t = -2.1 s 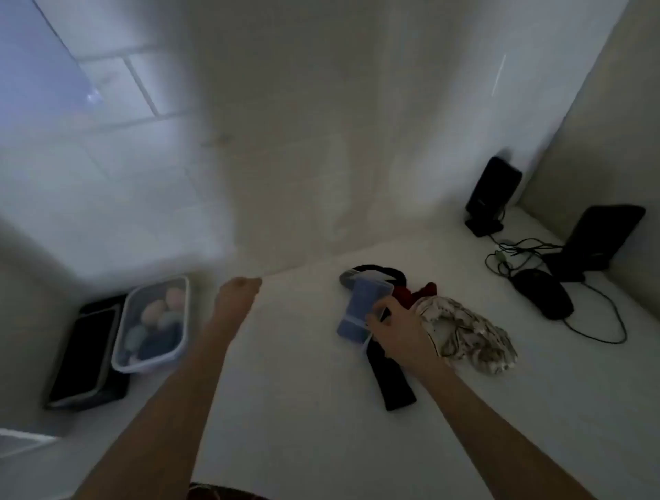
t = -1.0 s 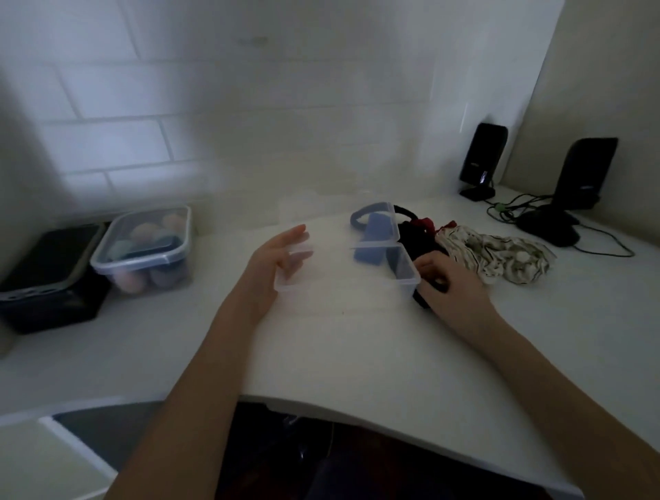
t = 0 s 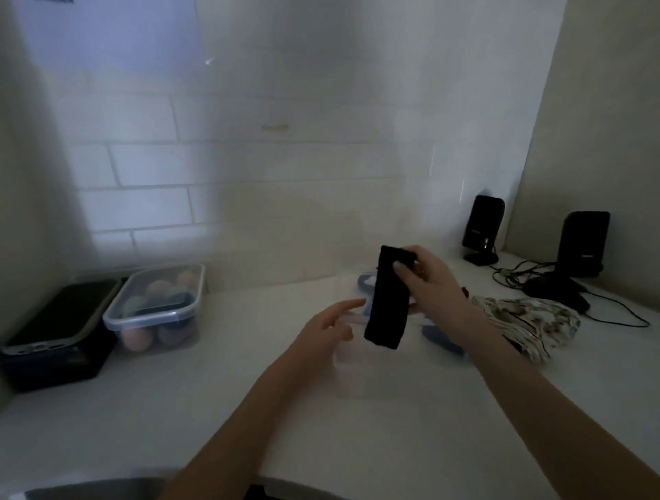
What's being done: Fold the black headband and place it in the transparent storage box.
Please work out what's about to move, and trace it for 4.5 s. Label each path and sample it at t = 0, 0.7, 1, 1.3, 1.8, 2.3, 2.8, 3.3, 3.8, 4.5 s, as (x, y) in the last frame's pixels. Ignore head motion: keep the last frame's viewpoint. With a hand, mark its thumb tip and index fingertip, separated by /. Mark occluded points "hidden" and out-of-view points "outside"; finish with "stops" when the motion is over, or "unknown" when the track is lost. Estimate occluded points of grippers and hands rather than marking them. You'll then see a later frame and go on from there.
black fabric headband: (390, 297) (402, 305) (402, 290) (416, 273) (392, 294) (395, 293) (400, 295) (395, 302) (399, 307) (391, 303)
transparent storage box with hinged lid: (394, 350) (416, 366) stops
left hand: (350, 333)/(367, 303) (401, 322)/(413, 278) (404, 315)/(409, 277) (402, 298)/(374, 288) (386, 289)/(402, 291) (385, 271)/(405, 272) (391, 267)/(408, 278) (403, 310)/(417, 290) (406, 287)/(412, 286) (392, 287)/(391, 286)
right hand: (394, 262)/(392, 261) (412, 268)/(410, 266) (409, 269)/(409, 260) (412, 274)/(418, 267) (381, 307)/(380, 285) (398, 280)/(390, 288) (398, 277)/(405, 298) (396, 278)/(394, 278) (399, 283)/(403, 283) (397, 297)/(397, 282)

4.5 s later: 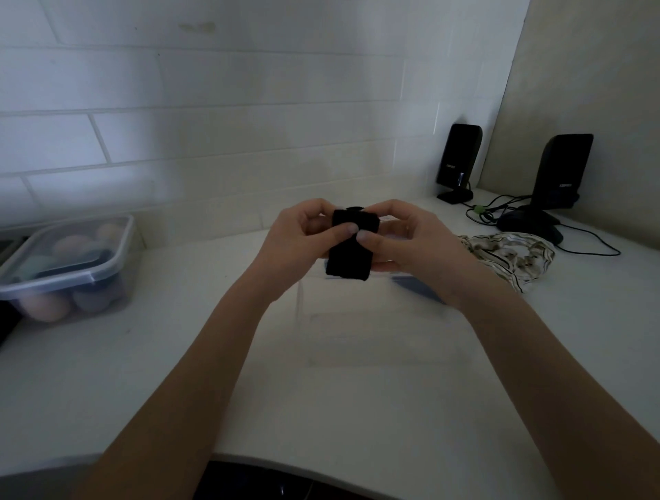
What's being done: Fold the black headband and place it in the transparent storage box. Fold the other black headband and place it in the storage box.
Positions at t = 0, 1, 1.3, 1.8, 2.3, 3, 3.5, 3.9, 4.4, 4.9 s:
black fabric headband: (352, 245) (337, 285) (329, 321) (319, 327) (318, 333) (320, 332) (319, 330) (324, 331) (333, 330) (333, 330)
black fabric headband: (425, 289) (425, 289) (425, 289) (425, 289) (425, 289) (425, 289) (450, 281) (462, 207) (393, 214) (380, 229)
left hand: (351, 226)/(349, 224) (343, 256)/(338, 253) (329, 276)/(328, 280) (305, 284)/(327, 288) (305, 287)/(320, 301) (300, 303)/(324, 301) (296, 301)/(320, 304) (303, 304)/(330, 304) (404, 228)/(386, 176) (391, 230)/(377, 206)
right hand: (357, 237)/(357, 220) (337, 274)/(344, 262) (321, 301)/(330, 298) (317, 318)/(322, 303) (318, 329)/(310, 313) (437, 220)/(434, 219) (427, 270)/(435, 264) (461, 172)/(468, 183) (401, 206)/(379, 180) (391, 215)/(396, 181)

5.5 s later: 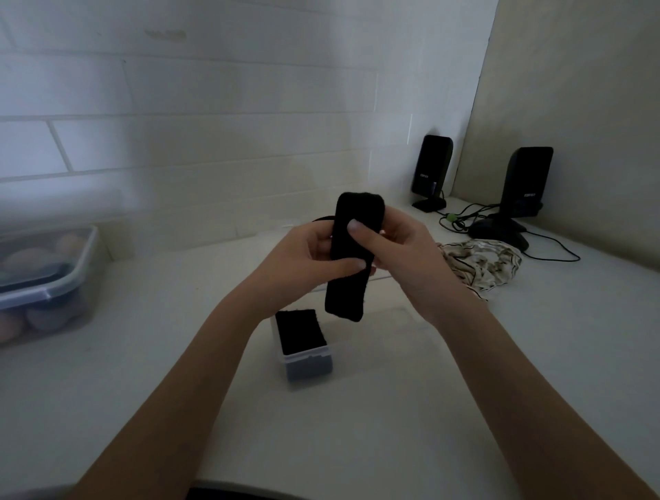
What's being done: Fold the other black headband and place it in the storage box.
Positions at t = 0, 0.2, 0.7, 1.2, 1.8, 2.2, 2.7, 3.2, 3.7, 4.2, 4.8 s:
black fabric headband: (353, 255) (365, 235) (369, 224) (346, 224) (320, 246) (339, 239) (338, 239) (337, 231) (344, 253) (350, 257) (348, 258)
left hand: (360, 265)/(370, 234) (367, 265)/(378, 256) (363, 266)/(372, 253) (322, 219)/(336, 217) (314, 217)/(336, 217) (333, 233)/(354, 222) (330, 227)/(361, 221) (359, 262)/(363, 225) (359, 257)/(374, 243) (349, 245)/(351, 225) (336, 246)/(335, 233)
right hand: (350, 224)/(345, 215) (368, 206)/(363, 201) (362, 208)/(360, 213) (343, 238)/(339, 223) (324, 279)/(313, 252) (344, 227)/(333, 231) (338, 225)/(347, 224) (332, 224)/(365, 218) (333, 230)/(329, 226) (340, 229)/(340, 226) (354, 225)/(349, 230)

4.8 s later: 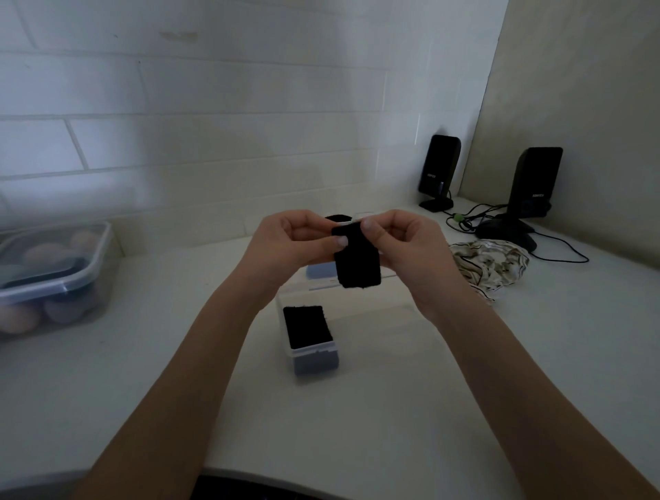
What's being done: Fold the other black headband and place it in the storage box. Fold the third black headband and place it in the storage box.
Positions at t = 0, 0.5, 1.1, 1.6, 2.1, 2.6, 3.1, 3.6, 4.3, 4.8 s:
black fabric headband: (357, 256) (349, 260) (351, 334) (351, 342) (352, 346) (353, 338) stops
black fabric headband: (339, 219) (339, 219) (339, 219) (339, 219) (339, 219) (339, 219) (342, 220) (321, 223) (273, 196) (364, 241)
left hand: (344, 244)/(343, 231) (337, 225)/(332, 235) (322, 214)/(323, 248) (323, 219)/(325, 253) (320, 218)/(323, 251) (258, 200)/(271, 218) (302, 236)/(305, 232) (288, 242)/(287, 239) (284, 158)/(272, 139) (361, 202)/(363, 179)
right hand: (362, 223)/(357, 228) (351, 253)/(353, 234) (337, 321)/(362, 313) (339, 335)/(324, 318) (337, 356)/(318, 322) (337, 284)/(346, 282) (325, 337)/(328, 336) (320, 330)/(326, 336) (340, 232)/(337, 232) (348, 226)/(353, 228)

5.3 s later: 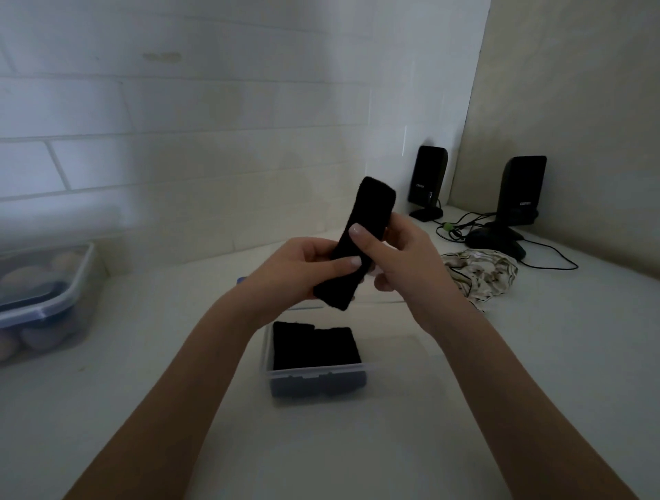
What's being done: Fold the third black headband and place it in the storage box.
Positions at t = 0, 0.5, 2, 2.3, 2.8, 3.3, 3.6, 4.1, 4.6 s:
black fabric headband: (358, 242) (345, 243) (344, 223) (325, 234) (348, 237) (337, 244) (330, 240) (334, 254) (327, 247)
left hand: (359, 264)/(370, 260) (354, 255)/(371, 258) (310, 208)/(332, 208) (313, 227)/(335, 217) (334, 228)/(358, 214) (350, 232)/(352, 216) (339, 225)/(345, 213) (340, 230)/(347, 220) (342, 222)/(343, 215)
right hand: (350, 228)/(354, 226) (350, 239)/(339, 217) (343, 235)/(351, 217) (324, 254)/(318, 239) (347, 222)/(345, 251) (329, 248)/(336, 246) (325, 252)/(321, 251) (334, 266)/(334, 265) (313, 265)/(319, 282)

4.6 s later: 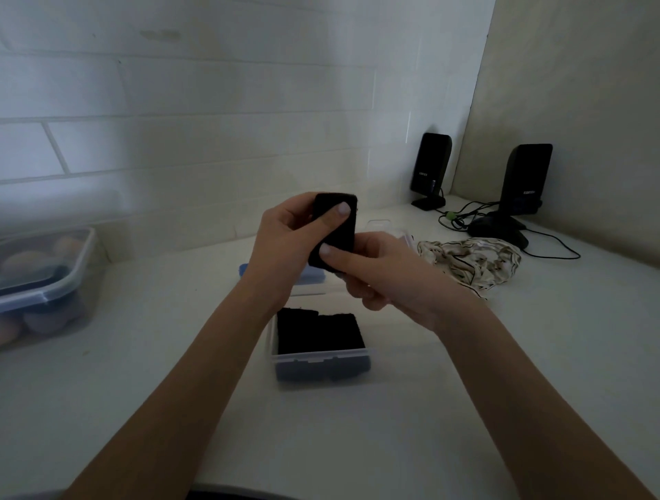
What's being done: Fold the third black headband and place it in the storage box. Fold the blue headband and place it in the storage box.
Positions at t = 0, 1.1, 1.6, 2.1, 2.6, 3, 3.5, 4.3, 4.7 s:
black fabric headband: (333, 232) (383, 323) (383, 341) stops
blue fabric headband: (283, 274) (283, 274) (283, 274) (283, 274) (284, 274) (258, 250) (241, 226) (344, 234) (320, 221)
left hand: (348, 207)/(348, 200) (384, 280)/(368, 280) (386, 283)/(376, 284) (325, 216)/(325, 233) (262, 260)/(223, 266) (246, 223)/(231, 231) (249, 175)/(245, 171) (349, 237)/(351, 207) (318, 223)/(324, 209)
right hand: (318, 250)/(324, 267) (377, 315)/(386, 320) (373, 327)/(393, 325) (372, 337)/(365, 322) (353, 317)/(363, 310) (346, 261)/(360, 268) (320, 255)/(324, 246) (340, 223)/(348, 217) (357, 239)/(346, 181)

